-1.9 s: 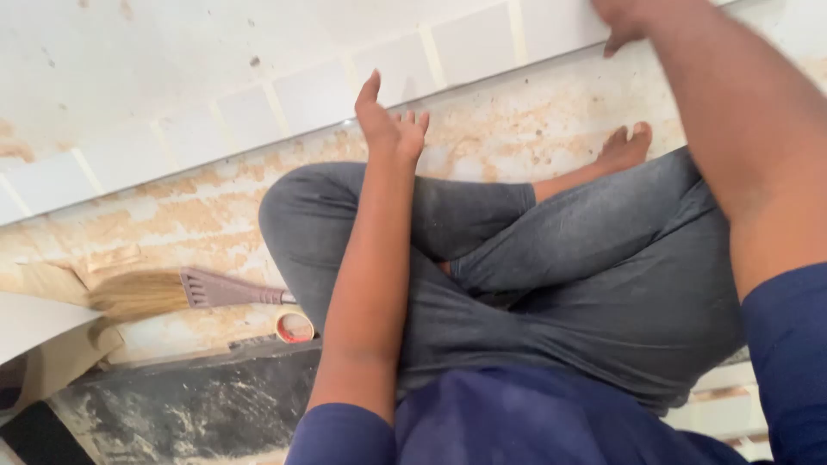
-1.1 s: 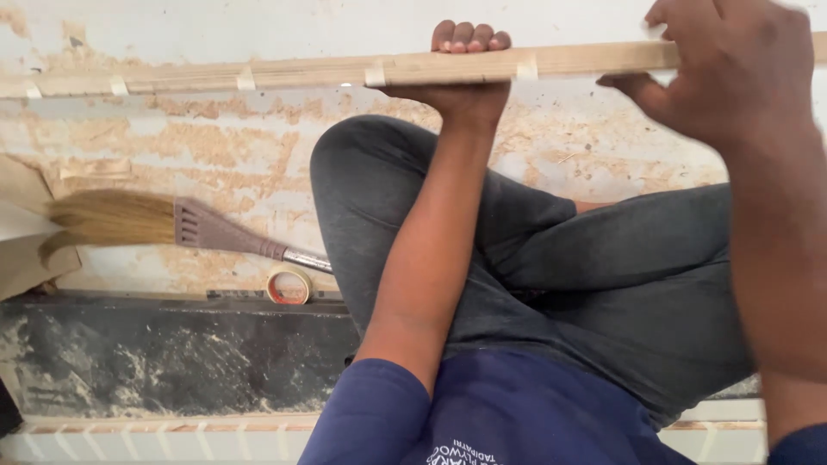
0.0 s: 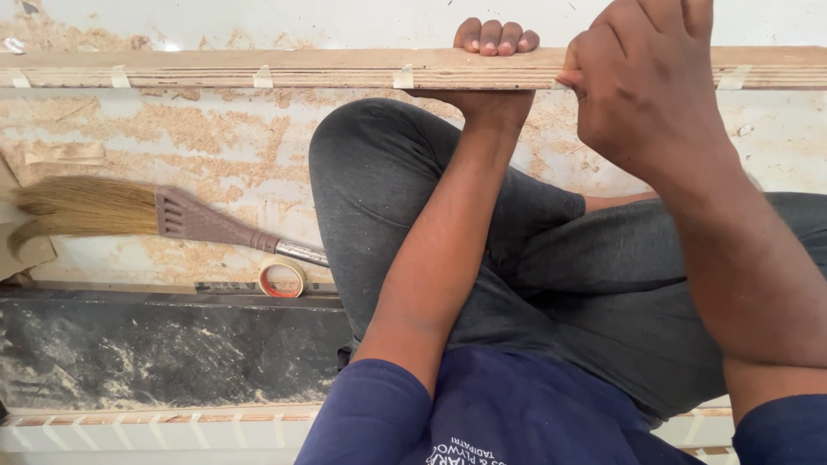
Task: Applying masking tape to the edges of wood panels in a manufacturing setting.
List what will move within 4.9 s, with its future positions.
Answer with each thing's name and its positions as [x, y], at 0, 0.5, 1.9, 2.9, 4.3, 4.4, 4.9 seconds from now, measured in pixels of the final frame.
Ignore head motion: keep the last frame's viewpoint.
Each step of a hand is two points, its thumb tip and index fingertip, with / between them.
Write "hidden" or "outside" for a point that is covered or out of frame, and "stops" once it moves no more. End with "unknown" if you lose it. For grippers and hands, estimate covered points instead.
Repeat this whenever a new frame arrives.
long white laminated plywood panel: [401, 68] [390, 69] [408, 28] [420, 24] [403, 24] [403, 25] [397, 5]
cream masking tape strip: [566, 81] hidden [563, 55] [536, 36] outside [728, 50] [593, 110]
left hand: [440, 34]/[472, 48] [438, 40]/[473, 55] outside [481, 1]/[481, 10] outside outside outside
right hand: [572, 67]/[590, 75] [564, 93]/[565, 86] [554, 104]/[567, 113] [535, 61]/[538, 55] [788, 22]/[800, 8] [764, 47]/[782, 25] [615, 86]/[642, 107]

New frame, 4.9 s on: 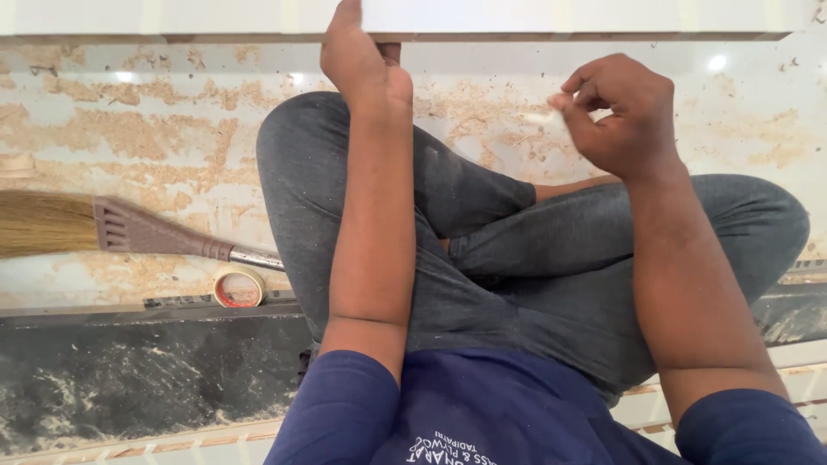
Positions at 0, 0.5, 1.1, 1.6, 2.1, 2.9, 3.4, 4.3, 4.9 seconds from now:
long white laminated plywood panel: [362, 17] [382, 66] [391, 70] [385, 70] [372, 69] [369, 55] [360, 35] [369, 35] [387, 45]
cream masking tape strip: [544, 119] [480, 172] stops
cream masking tape strip: hidden [587, 80] [587, 91] [585, 98] hidden hidden hidden [566, 49] [575, 36]
cream masking tape strip: hidden hidden outside outside hidden hidden outside [762, 69] [766, 64]
cream masking tape strip: hidden hidden [749, 84] hidden hidden hidden hidden hidden [684, 52]
left hand: [343, 0]/outside [313, 44]/[351, 41] [344, 23]/[359, 41] [343, 31]/[365, 46] [336, 66]/[366, 43] [320, 47]/[367, 30] [305, 71]/[334, 18] [353, 59]/[378, 29] [368, 40]/[410, 57]
right hand: [563, 96]/[587, 114] [616, 79]/[654, 90] [580, 108]/[597, 90] [589, 101]/[592, 102] [617, 69]/[580, 82] [627, 60]/[593, 66] [613, 65]/[626, 68] [581, 64]/[582, 41] [569, 59]/[577, 51]

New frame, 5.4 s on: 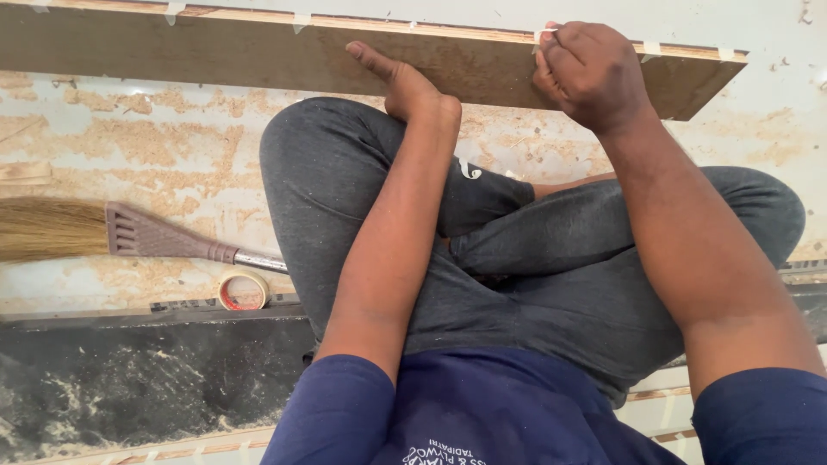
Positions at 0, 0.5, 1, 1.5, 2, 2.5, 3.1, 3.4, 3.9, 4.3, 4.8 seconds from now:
long white laminated plywood panel: [355, 54] [345, 52] [346, 54] [343, 51] [322, 54] [339, 65] [277, 109] [216, 198] [230, 200] [233, 189] [260, 172]
cream masking tape strip: [544, 35] [545, 31] [548, 29] [564, 41] [546, 38] [579, 65] [614, 93] [502, 207] [521, 148] [541, 132] [527, 211]
cream masking tape strip: [726, 54] [724, 48] [729, 42] [742, 63] [709, 58] [718, 60] [569, 180] [526, 215] [518, 217] [496, 209] [514, 198]
cream masking tape strip: [651, 49] [651, 45] [655, 38] [669, 58] [656, 61] [639, 64] [557, 105] [453, 190] [444, 231] [426, 210] hidden
left hand: [350, 46]/[399, 65] [353, 45]/[408, 66] [351, 45]/[411, 60] [338, 78]/[368, 41] [359, 2]/[385, 17] outside/[368, 15] [440, 171]/[491, 177] [498, 243]/[489, 217] [525, 169]/[505, 164] [513, 167]/[490, 168] [484, 247]/[504, 153]
right hand: [545, 51]/[549, 47] [541, 50]/[546, 43] [551, 33]/[552, 33] [556, 34]/[561, 46] [554, 2]/[560, 8] outside [634, 95]/[643, 80] [530, 192]/[529, 174] [553, 132]/[542, 143] [567, 114]/[567, 113] [529, 242]/[525, 149]

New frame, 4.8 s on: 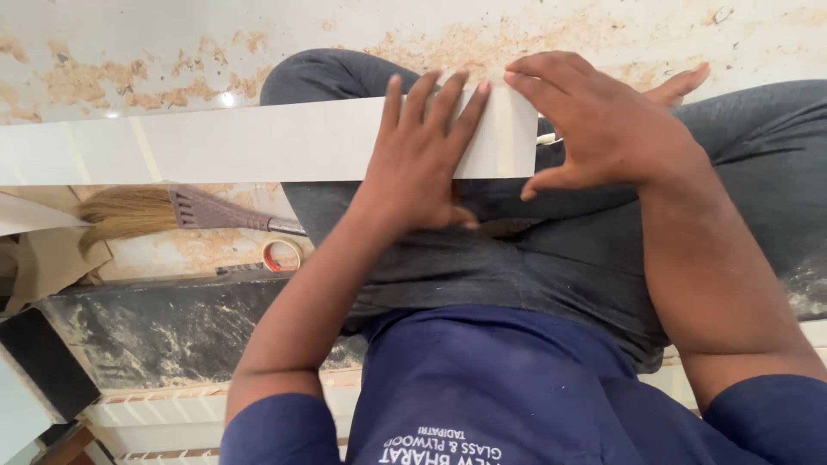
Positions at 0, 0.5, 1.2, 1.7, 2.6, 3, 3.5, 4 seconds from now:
long white laminated plywood panel: [226, 145] [227, 128] [230, 118] [222, 118] [221, 118] [216, 117] [217, 118] [225, 138]
cream masking tape strip: [505, 133] [511, 120] [523, 106] [527, 111] [518, 109] [525, 100] [533, 89] [519, 149]
left hand: [479, 192]/[485, 81] [422, 141]/[465, 85] [420, 121]/[465, 99] [421, 124]/[465, 95] [423, 122]/[462, 97] [425, 120]/[454, 102] [426, 114]/[454, 100] [445, 161]/[466, 77]
right hand: [534, 181]/[511, 72] [529, 152]/[507, 110] [524, 114]/[509, 90] [546, 110]/[526, 89] [541, 120]/[522, 117] [540, 108]/[525, 90] [533, 79]/[542, 87] [527, 146]/[519, 131]

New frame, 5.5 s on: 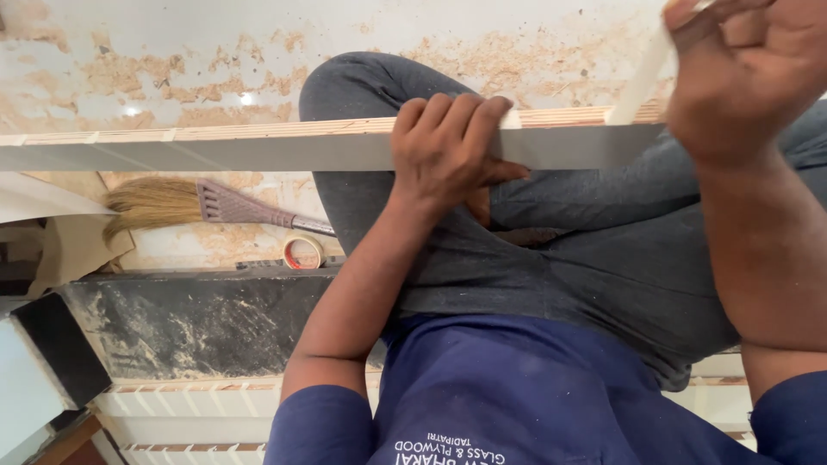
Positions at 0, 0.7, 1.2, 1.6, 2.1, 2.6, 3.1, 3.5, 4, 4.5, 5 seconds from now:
long white laminated plywood panel: [284, 146] [302, 157] [310, 154] [280, 167] [304, 164] [296, 168] [290, 170] [289, 167] [283, 124] [282, 112] [270, 110]
cream masking tape strip: [642, 78] [576, 152] [693, 184] [537, 134] [514, 140] [521, 134] [526, 159] [529, 156] [477, 7] [493, 53] [507, 90]
cream masking tape strip: [510, 120] [523, 152] [571, 150] [560, 146] [548, 141] [546, 138] [553, 132] [550, 129] [525, 137] [521, 169] [537, 152]
left hand: [540, 169]/[495, 104] [537, 156]/[510, 125] [541, 140]/[547, 127] [543, 169]/[498, 111] [496, 133]/[504, 115] [501, 132]/[502, 120] [503, 146]/[506, 136] [510, 145]/[509, 130] [485, 21]/[470, 4] outside [514, 105]/[519, 84]
right hand: [682, 26]/[680, 23] [560, 158]/[556, 145] [658, 174]/[666, 170] [540, 150]/[567, 136] [550, 144]/[564, 147] [555, 140]/[557, 141] [566, 137]/[564, 125] [567, 152]/[565, 144] [541, 172]/[534, 173] [537, 216]/[535, 214] [556, 195]/[553, 188]

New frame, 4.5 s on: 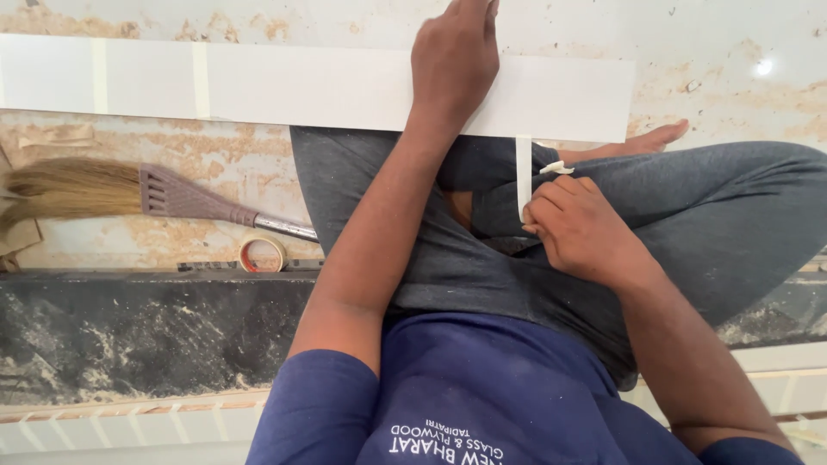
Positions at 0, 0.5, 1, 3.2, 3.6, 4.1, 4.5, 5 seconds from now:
long white laminated plywood panel: [284, 85] [287, 77] [285, 90] [408, 64] [408, 73] [406, 80] stops
cream masking tape strip: [556, 168] [556, 168] [535, 267] hidden hidden hidden hidden hidden
cream masking tape strip: [523, 65] [526, 103] [536, 64] [384, 75] [521, 156] [524, 128] [518, 137] [519, 139]
cream masking tape strip: [523, 178] [530, 166] [519, 234] hidden hidden hidden hidden hidden
left hand: [489, 12]/[486, 1] [530, 117]/[539, 99] [542, 119]/[555, 28] [340, 84]/[359, 60] [489, 130]/[509, 129] [487, 108]/[510, 108] [486, 117]/[507, 121] [488, 119]/[511, 125]
right hand: [534, 224]/[533, 222] [543, 208]/[542, 202] [546, 222]/[549, 221] unknown

